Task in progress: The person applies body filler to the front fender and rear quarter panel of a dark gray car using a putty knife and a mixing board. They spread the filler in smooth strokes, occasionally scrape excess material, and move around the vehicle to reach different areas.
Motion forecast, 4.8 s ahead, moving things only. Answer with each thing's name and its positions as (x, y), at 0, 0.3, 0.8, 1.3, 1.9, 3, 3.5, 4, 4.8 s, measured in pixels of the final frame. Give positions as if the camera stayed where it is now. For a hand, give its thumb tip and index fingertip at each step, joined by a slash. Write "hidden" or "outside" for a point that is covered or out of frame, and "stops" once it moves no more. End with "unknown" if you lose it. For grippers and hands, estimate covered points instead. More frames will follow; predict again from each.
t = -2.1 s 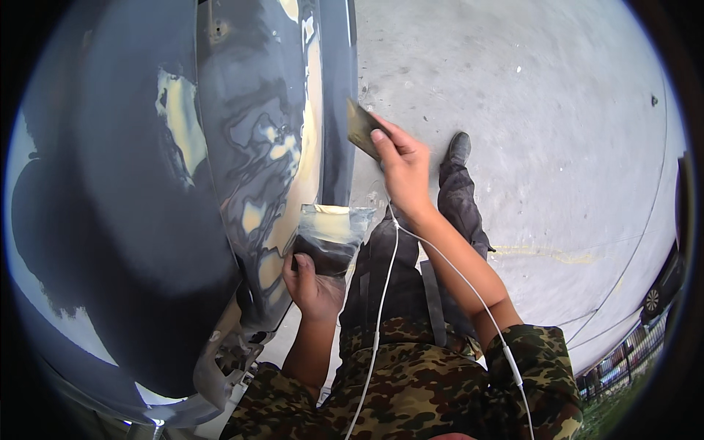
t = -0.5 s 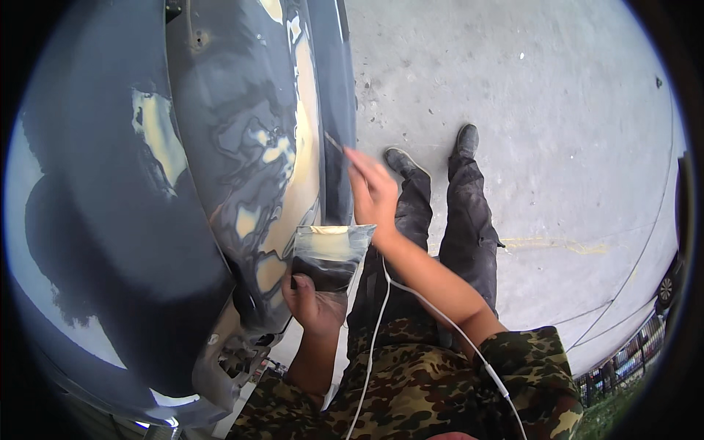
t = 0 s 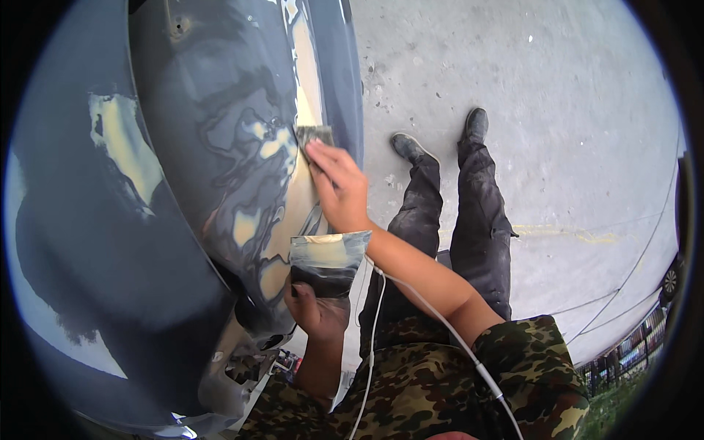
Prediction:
dark metal putty spreader: (313, 139) (317, 186) (384, 159) (346, 136) (334, 131) (322, 170) (310, 99) (314, 174) (435, 132)
filler-smeared mixing board: (327, 263) (327, 245) (342, 185) (337, 243) (335, 267) (326, 278) (325, 278) (322, 280) (375, 202)
left hand: (296, 287)/(301, 252) (294, 266)/(301, 232) (326, 215)/(320, 189) (330, 271)/(322, 251) (323, 295)/(315, 274) (312, 315)/(304, 290) (317, 311)/(304, 289) (307, 318)/(295, 296) (333, 216)/(339, 185)
right hand: (322, 170)/(312, 148) (331, 210)/(324, 189) (400, 178)/(393, 158) (367, 149)/(358, 132) (349, 148)/(341, 131) (346, 191)/(336, 172) (331, 124)/(318, 105) (324, 205)/(313, 183) (470, 148)/(448, 115)

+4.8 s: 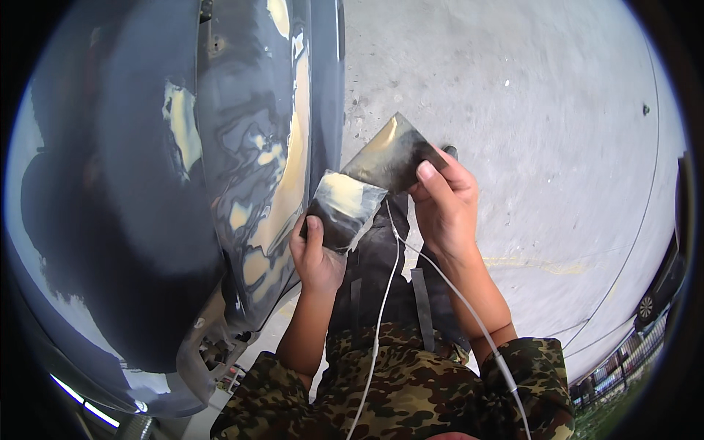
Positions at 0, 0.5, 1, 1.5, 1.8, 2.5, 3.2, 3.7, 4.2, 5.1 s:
dark metal putty spreader: (394, 156) (382, 181) (310, 106) (297, 121) (287, 141) (302, 182) (361, 218) (412, 214) (326, 120) (288, 130)
filler-smeared mixing board: (344, 210) (337, 221) (324, 261) (315, 268) (317, 269) (329, 275) (330, 236) (338, 261) (318, 298) (309, 297)
left hand: (310, 217)/(318, 195) (303, 230)/(318, 214) (291, 276)/(303, 259) (283, 284)/(294, 266) (284, 285)/(295, 268) (291, 293)/(304, 272) (285, 242)/(302, 214) (291, 266)/(314, 241) (280, 304)/(296, 285) (271, 306)/(283, 289)
right hand: (419, 169)/(406, 144) (398, 187)/(383, 176) (334, 127)/(320, 111) (320, 145)/(306, 128) (310, 165)/(295, 148) (303, 158)/(297, 161) (403, 239)/(380, 197) (440, 222)/(427, 206) (337, 134)/(331, 118) (296, 138)/(295, 126)

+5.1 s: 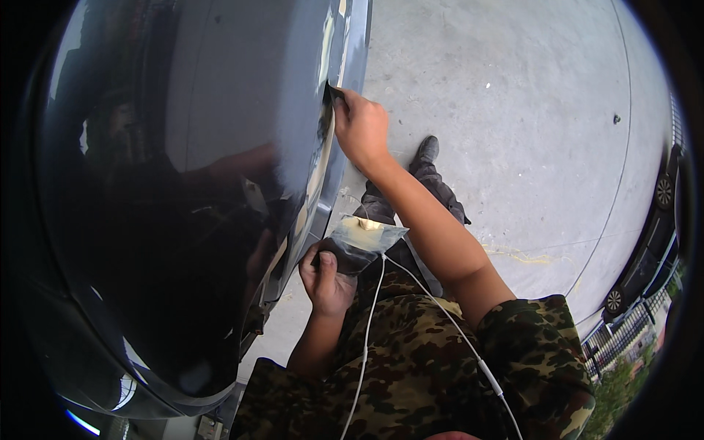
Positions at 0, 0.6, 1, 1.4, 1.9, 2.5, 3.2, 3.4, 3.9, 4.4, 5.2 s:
dark metal putty spreader: (333, 95) (347, 136) (419, 143) (454, 216) (388, 101) (394, 129) (364, 149) (361, 156) (333, 156) (416, 192) (497, 189)
filler-smeared mixing board: (363, 242) (370, 246) (372, 220) (396, 225) (361, 260) (365, 248) (344, 258) (348, 259) (341, 264) (358, 241) (440, 227)
left hand: (323, 255)/(334, 238) (327, 258)/(340, 239) (329, 231)/(342, 206) (355, 233)/(375, 206) (325, 271)/(336, 248) (331, 257)/(342, 236) (311, 265)/(323, 242) (315, 268)/(326, 244) (313, 275)/(320, 247) (325, 248)/(336, 221) (413, 242)/(417, 206)
right hand: (341, 103)/(338, 93) (355, 110)/(346, 111) (444, 134)/(427, 128) (467, 229)/(455, 210) (397, 108)/(393, 96) (408, 131)/(397, 120) (375, 150)/(369, 138) (368, 153)/(365, 141) (339, 161)/(336, 144) (441, 197)/(424, 175) (516, 175)/(506, 174)

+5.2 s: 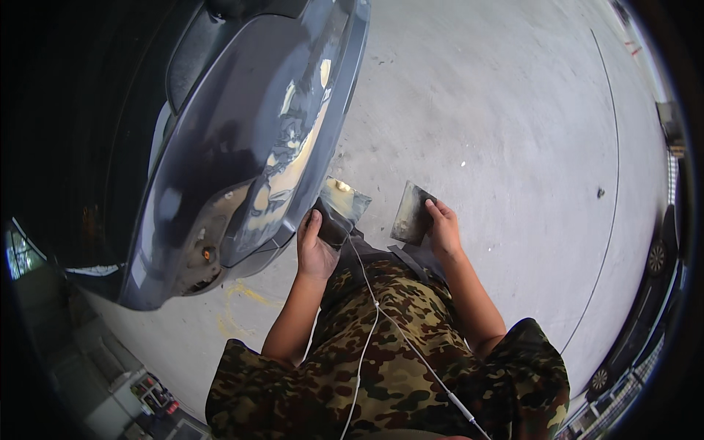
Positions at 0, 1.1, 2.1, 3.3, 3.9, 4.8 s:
dark metal putty spreader: (412, 213) (529, 227) (533, 17) outside outside outside
filler-smeared mixing board: (340, 210) (531, 76) outside outside outside outside
left hand: (316, 210)/(327, 195) (520, 65)/(523, 68) outside outside outside outside
right hand: (429, 202)/(421, 202) (531, 216)/(531, 219) (530, 12)/(529, 13) outside outside outside

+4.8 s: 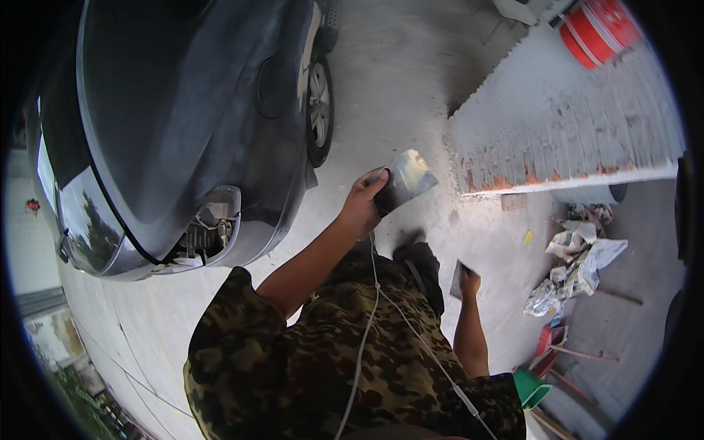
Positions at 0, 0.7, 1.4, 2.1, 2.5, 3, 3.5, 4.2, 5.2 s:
dark metal putty spreader: (460, 279) (427, 123) (450, 143) (455, 160) (450, 161) (447, 142) (411, 113) (411, 126) (431, 71)
filler-smeared mixing board: (404, 181) (375, 117) (393, 113) (388, 106) (383, 109) (379, 85) (365, 64) (362, 73) (378, 14)
left hand: (383, 172)/(393, 171) (362, 118)/(365, 118) (384, 113)/(387, 114) (378, 105)/(382, 107) (374, 106)/(376, 112) (370, 82)/(372, 86) (354, 62)/(357, 64) (352, 70)/(356, 73) (368, 12)/(372, 15)
right hand: (463, 272)/(465, 267) (425, 116)/(429, 120) (447, 137)/(448, 140) (452, 154)/(454, 158) (446, 156)/(446, 160) (445, 136)/(445, 140) (412, 109)/(411, 111) (410, 120)/(410, 123) (430, 66)/(430, 69)

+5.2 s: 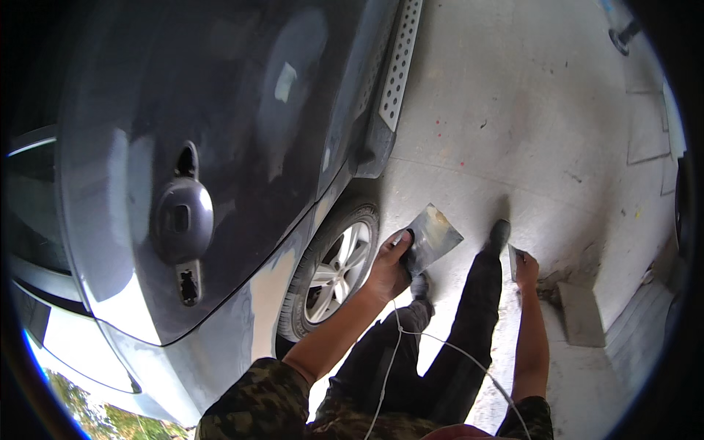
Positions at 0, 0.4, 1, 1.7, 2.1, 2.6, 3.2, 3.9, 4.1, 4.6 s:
dark metal putty spreader: (515, 263) (572, 270) (595, 113) (639, 78) hidden outside outside hidden hidden hidden
filler-smeared mixing board: (429, 239) (500, 158) outside hidden hidden outside outside hidden hidden hidden
left hand: (406, 233)/(417, 229) (469, 147)/(479, 145) outside unknown
right hand: (518, 256)/(519, 253) (575, 256)/(576, 254) (595, 100)/(591, 100) (631, 62)/(629, 63) unknown

